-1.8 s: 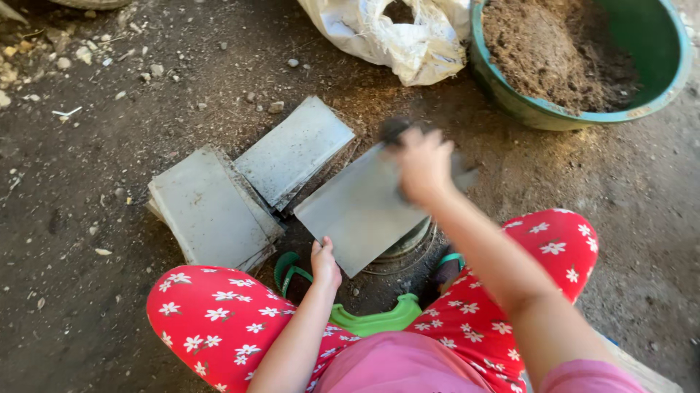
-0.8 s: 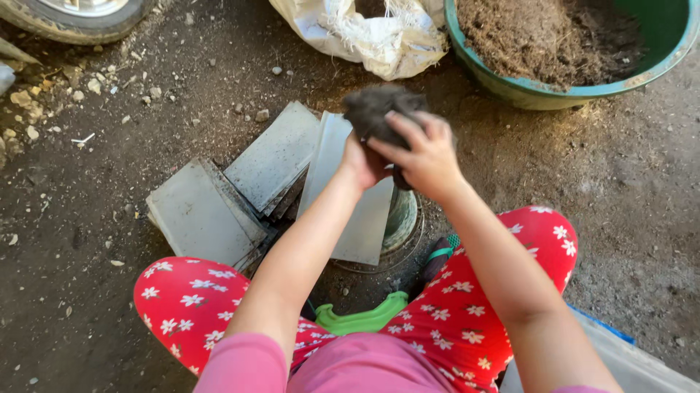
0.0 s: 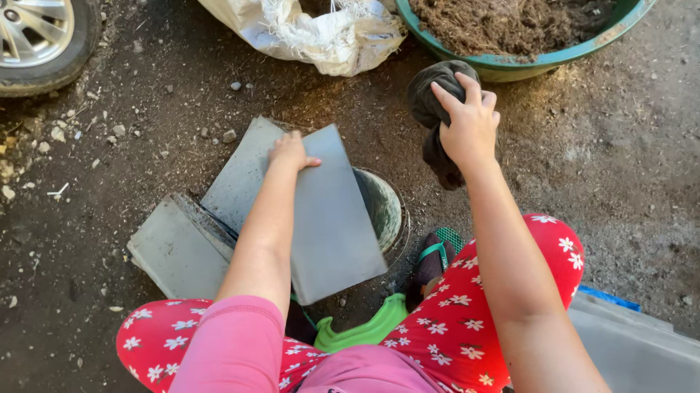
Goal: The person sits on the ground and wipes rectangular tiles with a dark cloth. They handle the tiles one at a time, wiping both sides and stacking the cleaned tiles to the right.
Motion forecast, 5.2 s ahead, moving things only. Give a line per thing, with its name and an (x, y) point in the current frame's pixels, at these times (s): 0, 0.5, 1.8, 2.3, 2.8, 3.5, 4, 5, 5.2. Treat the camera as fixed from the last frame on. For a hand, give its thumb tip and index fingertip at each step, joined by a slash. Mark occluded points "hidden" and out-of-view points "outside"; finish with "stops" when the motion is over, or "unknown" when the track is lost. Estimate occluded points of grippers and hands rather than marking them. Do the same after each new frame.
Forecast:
dark cloth: (440, 118) (386, 152) (307, 242) (445, 157) (231, 121) (426, 125) (391, 188) (384, 129) (360, 111)
gray rectangular tile: (326, 215) (326, 207) (337, 204) (335, 204) (271, 191) (302, 184) (310, 179) (285, 173) (305, 166)
left hand: (320, 166)/(296, 133) (254, 219)/(255, 227) (269, 248)/(275, 254) (267, 241)/(269, 245) (222, 214)/(222, 210) (238, 224)/(235, 215) (249, 224)/(238, 215) (299, 105)/(270, 54) (300, 95)/(294, 82)
right hand: (449, 123)/(434, 88) (383, 165)/(362, 144) (291, 262)/(278, 251) (442, 149)/(430, 133) (269, 138)/(219, 126) (442, 99)/(423, 71) (394, 152)/(392, 135) (349, 67)/(332, 47) (380, 74)/(355, 53)

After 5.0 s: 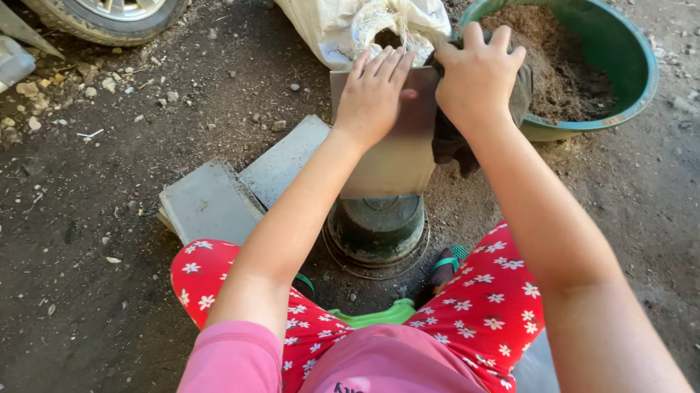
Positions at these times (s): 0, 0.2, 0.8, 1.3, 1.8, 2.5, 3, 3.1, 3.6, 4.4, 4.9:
dark cloth: (465, 126) (452, 107) (416, 167) (460, 155) (454, 172) (467, 173) (467, 173) (458, 163) (359, 202) (480, 142) (487, 134)
gray rectangular tile: (385, 136) (390, 140) (381, 131) (380, 119) (350, 168) (389, 180) (377, 203) (377, 203) (379, 208) (375, 203) (364, 212)
left hand: (418, 85)/(415, 41) (413, 82)/(413, 70) (392, 84)/(391, 77) (323, 99)/(315, 98) (279, 191)/(276, 186) (310, 207)/(311, 206) (295, 228)/(285, 223) (302, 230)/(301, 234) (321, 238)/(325, 235) (364, 265)/(358, 263) (396, 188)/(409, 153)
right hand: (454, 72)/(446, 54) (476, 82)/(466, 61) (444, 123)/(450, 101) (465, 142)/(464, 131) (471, 149)/(470, 130) (490, 162)/(494, 140) (485, 156)/(481, 131) (472, 147)/(468, 121) (357, 215)/(348, 198) (499, 126)/(497, 105) (505, 123)/(504, 101)

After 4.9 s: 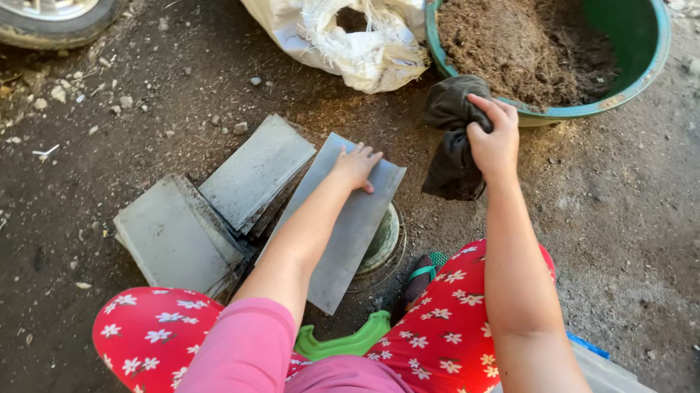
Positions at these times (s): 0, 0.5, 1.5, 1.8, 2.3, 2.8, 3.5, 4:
dark cloth: (455, 139) (453, 148) (332, 199) (318, 212) (408, 183) (388, 207) (306, 223) (415, 161)
gray rectangular tile: (334, 222) (329, 227) (356, 196) (360, 197) (340, 203) (336, 207) (351, 203) (341, 219)
left hand: (367, 193)/(380, 153) (294, 185)/(262, 175) (303, 232)/(298, 228) (302, 237)/(298, 229) (290, 241)/(287, 241) (276, 242)/(276, 245) stops
right hand: (474, 125)/(472, 99) (467, 135)/(462, 109) (304, 200)/(286, 192) (292, 237)/(275, 220) (397, 163)/(394, 151) (376, 210)/(363, 201) (264, 246)/(252, 229) (385, 149)/(378, 133)

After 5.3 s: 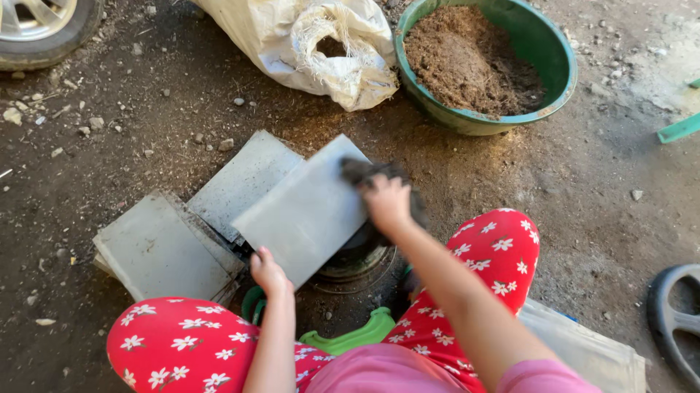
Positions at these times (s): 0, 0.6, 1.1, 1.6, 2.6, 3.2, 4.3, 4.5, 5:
dark cloth: (381, 191) (311, 175) (389, 169) (303, 241) (345, 213) stops
gray rectangular tile: (310, 211) (288, 187) (280, 169) (253, 118) (443, 88) (594, 86) outside outside outside
left hand: (261, 246)/(269, 247) (232, 228)/(231, 235) (226, 227)/(234, 231) (237, 213)/(243, 208) (272, 216)/(272, 213) (352, 250)/(363, 232) (275, 220)/(267, 211) (273, 228)/(264, 218) (265, 235)/(256, 224)
right hand: (375, 202)/(363, 190) (318, 174)/(287, 157) (405, 144)/(396, 125) (303, 203)/(295, 188) (424, 134)/(433, 132) (545, 128)/(555, 136) outside outside outside

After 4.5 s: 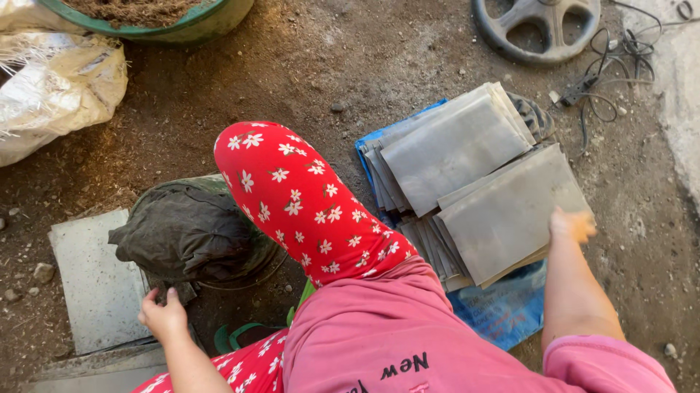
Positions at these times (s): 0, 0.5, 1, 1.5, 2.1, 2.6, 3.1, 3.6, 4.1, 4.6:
dark cloth: (188, 231) (188, 231) (188, 231) (188, 231) (188, 231) (188, 231) (188, 231) (188, 231) (188, 231) (181, 244)
gray rectangular tile: (98, 382) (98, 382) (98, 382) (98, 382) (98, 382) (124, 392) (121, 383) (122, 389) outside outside
left hand: (172, 287)/(154, 289) (172, 299)/(155, 300) (182, 291)/(161, 292) (193, 315)/(186, 323) (193, 358)/(191, 371) outside (199, 370)/(209, 388) (179, 314)/(181, 310) (156, 335)/(160, 339) (138, 384)/outside
right hand: (555, 205)/(591, 216) (483, 225)/(468, 192) (473, 210)/(475, 190) (192, 230)/(158, 217) (201, 244)/(178, 235) (203, 246)/(181, 237) (201, 249)/(179, 239) (197, 256)/(176, 246) (195, 262)/(173, 250) (213, 257)/(176, 246)

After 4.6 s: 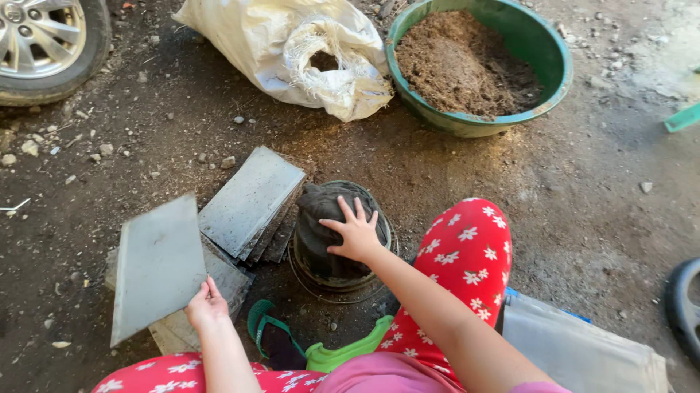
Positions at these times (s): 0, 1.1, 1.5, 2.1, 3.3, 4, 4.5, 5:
dark cloth: (334, 227) (320, 223) (418, 142) (335, 188) (411, 169) (379, 142) (415, 149) (404, 158)
gray rectangular tile: (159, 267) (328, 221) (327, 221) (329, 227) (336, 216) (336, 216) (323, 225) (331, 221)
left hand: (198, 279)/(183, 274) (298, 285)/(300, 279) (279, 273)/(280, 271) (275, 265)/(273, 261) (357, 279)/(360, 281) (353, 132)/(387, 132) (321, 194)/(298, 158) (282, 233)/(251, 235)
right hand: (330, 252)/(321, 223) (336, 239)/(318, 229) (411, 148)/(401, 132) (327, 199)/(314, 194) (427, 161)/(414, 141) (397, 170)/(380, 145) (420, 157)/(410, 127) (410, 163)/(398, 135)

